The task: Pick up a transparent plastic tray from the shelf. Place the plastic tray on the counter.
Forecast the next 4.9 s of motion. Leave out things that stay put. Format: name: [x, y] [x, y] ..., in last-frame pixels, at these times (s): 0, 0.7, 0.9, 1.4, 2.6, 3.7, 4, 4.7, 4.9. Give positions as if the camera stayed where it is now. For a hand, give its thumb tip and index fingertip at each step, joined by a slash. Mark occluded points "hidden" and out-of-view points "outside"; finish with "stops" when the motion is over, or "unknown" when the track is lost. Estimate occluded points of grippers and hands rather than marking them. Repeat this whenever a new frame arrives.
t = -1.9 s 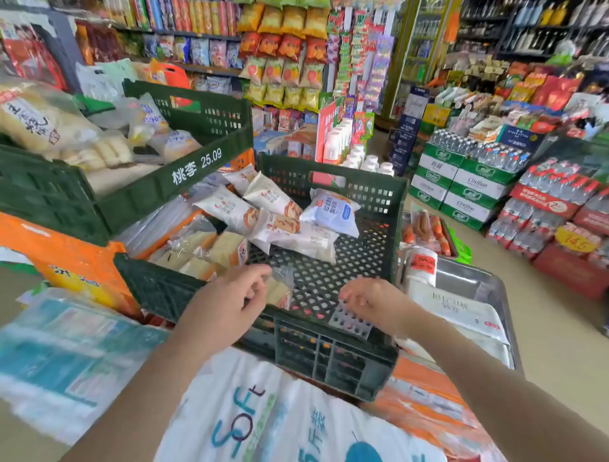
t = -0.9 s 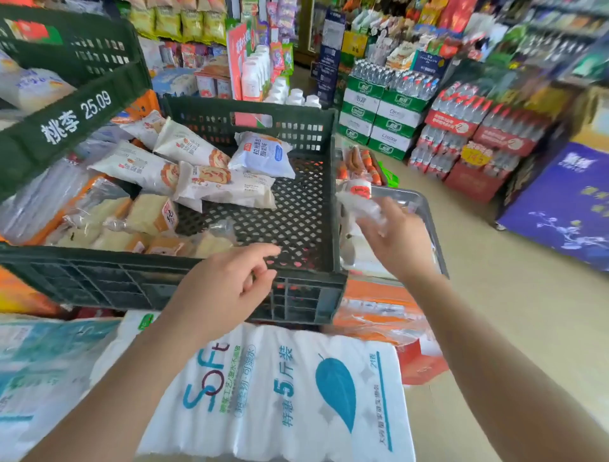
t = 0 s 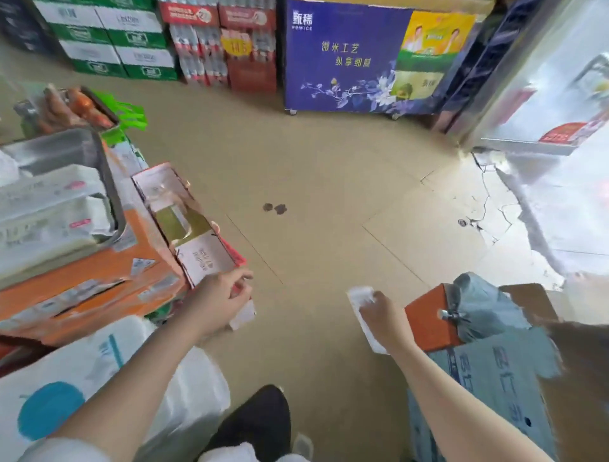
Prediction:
transparent plastic tray with holes: [365, 316] [367, 125] [361, 98] [298, 14] outside outside stops
left hand: [249, 285]/[256, 274] [301, 94]/[303, 94] [312, 63]/[314, 63] [251, 22]/[251, 24] outside outside outside stops
right hand: [367, 305]/[364, 307] [367, 117]/[371, 117] [362, 90]/[365, 91] [302, 10]/[302, 11] outside outside outside outside outside

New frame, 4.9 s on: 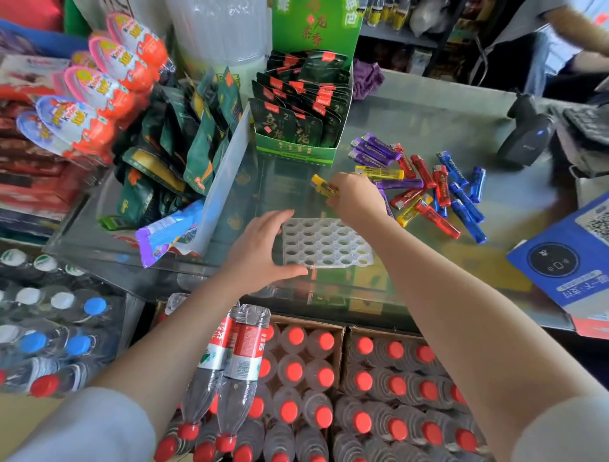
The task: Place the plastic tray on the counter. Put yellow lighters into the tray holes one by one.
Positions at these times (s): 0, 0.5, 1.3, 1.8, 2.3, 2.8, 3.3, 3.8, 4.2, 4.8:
transparent plastic tray with holes: [325, 243] [326, 251] [325, 255] [340, 253] [346, 249] [342, 253] [352, 250] [340, 251] [341, 252] [353, 248]
yellow lighter: [324, 187] [334, 207] [295, 217] [322, 214] stops
yellow lighter: [352, 201] [352, 201] [352, 201] [352, 201] [344, 202] [344, 216] [330, 218] [355, 215] [354, 225] [326, 216]
left hand: [307, 270]/[293, 212] [309, 279]/[295, 208] [307, 275]/[298, 218] [316, 278]/[302, 223] [325, 275]/[306, 221] [331, 276]/[313, 220] [328, 270]/[316, 218] stops
right hand: [333, 195]/[335, 189] [325, 218]/[326, 216] [300, 224]/[308, 219] [370, 206]/[364, 195] [365, 209]/[363, 203] [334, 230]/[331, 227] [320, 227]/[334, 229] [339, 232]/[342, 226] [342, 234]/[340, 219] [317, 227]/[337, 212]

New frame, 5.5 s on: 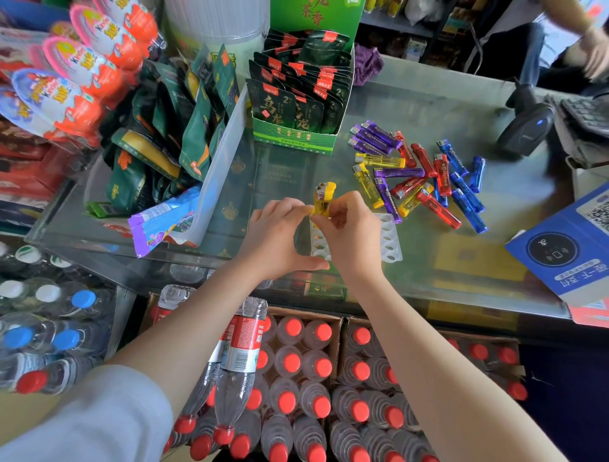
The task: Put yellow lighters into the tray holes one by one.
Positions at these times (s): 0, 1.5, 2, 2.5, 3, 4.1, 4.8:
yellow lighter: [368, 185] [362, 175] [339, 214] [323, 216] [327, 210] stops
yellow lighter: [413, 200] [413, 200] [413, 200] [413, 200] [413, 200] [411, 178] [322, 229]
right hand: [314, 215]/[330, 214] [374, 186]/[372, 178] [331, 227]/[330, 229] [323, 231]/[340, 233] [359, 214]/[361, 200] [392, 201]/[400, 194] [321, 239]/[328, 235]

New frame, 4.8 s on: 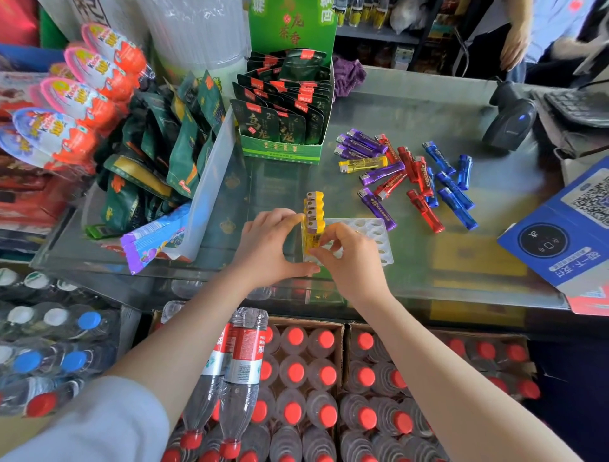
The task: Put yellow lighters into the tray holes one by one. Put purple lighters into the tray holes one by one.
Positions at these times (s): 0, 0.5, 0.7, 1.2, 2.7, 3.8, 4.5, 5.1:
transparent plastic tray with holes: [348, 241] [349, 241] [344, 234] [347, 230] [350, 232] [367, 240] [362, 244] [365, 236]
yellow lighter: [312, 236] [315, 237] [327, 223] stops
yellow lighter: [364, 164] [364, 164] [364, 164] [358, 164] [312, 235] [340, 236] stops
purple lighter: [378, 209] [378, 209] [378, 209] [378, 209] [378, 209] [385, 197] [361, 199] [357, 196]
left hand: [319, 264]/[306, 215] [320, 264]/[305, 214] [321, 261]/[300, 212] [322, 257]/[297, 214] [315, 257]/[307, 213] [340, 267]/[322, 212] [339, 263]/[325, 213] [336, 258]/[321, 210]
right hand: [312, 246]/[318, 241] [311, 247]/[320, 244] [327, 238]/[326, 231] [380, 172]/[364, 156] [307, 255]/[330, 251] [383, 207]/[383, 197] [344, 217]/[348, 212] [378, 195]/[362, 183]

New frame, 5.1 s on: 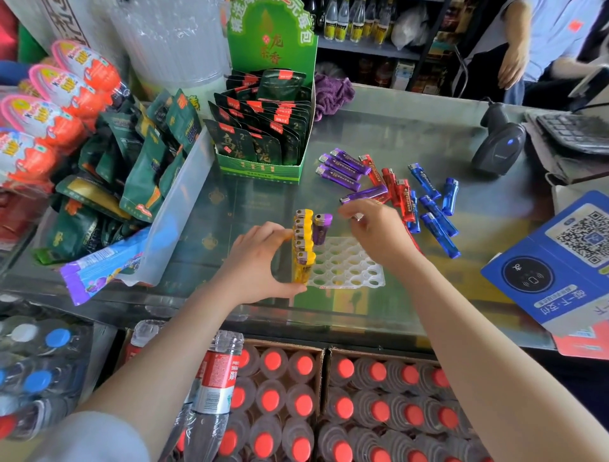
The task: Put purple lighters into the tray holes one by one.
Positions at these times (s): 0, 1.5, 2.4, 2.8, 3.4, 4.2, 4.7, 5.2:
purple lighter: [364, 194] [350, 243] [330, 239] [324, 239] [321, 242] [321, 232] stops
purple lighter: [338, 177] [338, 177] [338, 177] [338, 177] [338, 177] [328, 185] [332, 185] [348, 242]
right hand: [356, 220]/[341, 207] [354, 229]/[345, 233] [332, 245]/[329, 233] [328, 241]/[327, 234] [325, 243]/[323, 237] [339, 179]/[339, 179] [333, 189]/[336, 181] [346, 248]/[341, 250]

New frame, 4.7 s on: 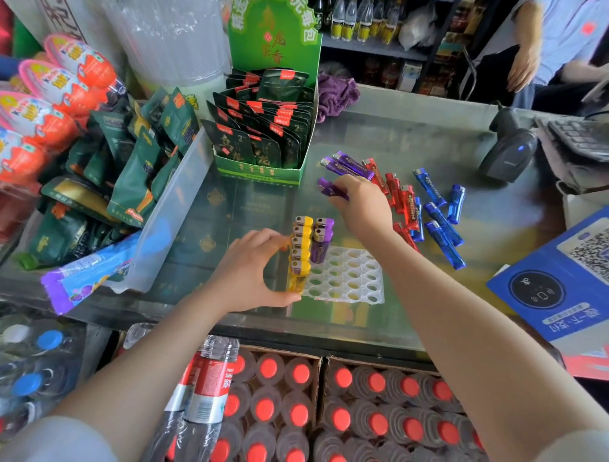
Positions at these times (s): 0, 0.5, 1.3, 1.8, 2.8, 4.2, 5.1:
transparent plastic tray with holes: [339, 273] [337, 282] [334, 286] [339, 285] [337, 270] [335, 270] [338, 264]
purple lighter: [334, 190] [347, 254] [324, 266] [317, 251] stops
purple lighter: [340, 169] [340, 169] [340, 169] [340, 169] [334, 188] [321, 261] [320, 258]
right hand: [334, 194]/[338, 186] [346, 257]/[340, 260] [321, 272]/[325, 271] [321, 261]/[336, 255] [351, 187]/[345, 183] [314, 272]/[320, 270] [364, 185]/[354, 168]

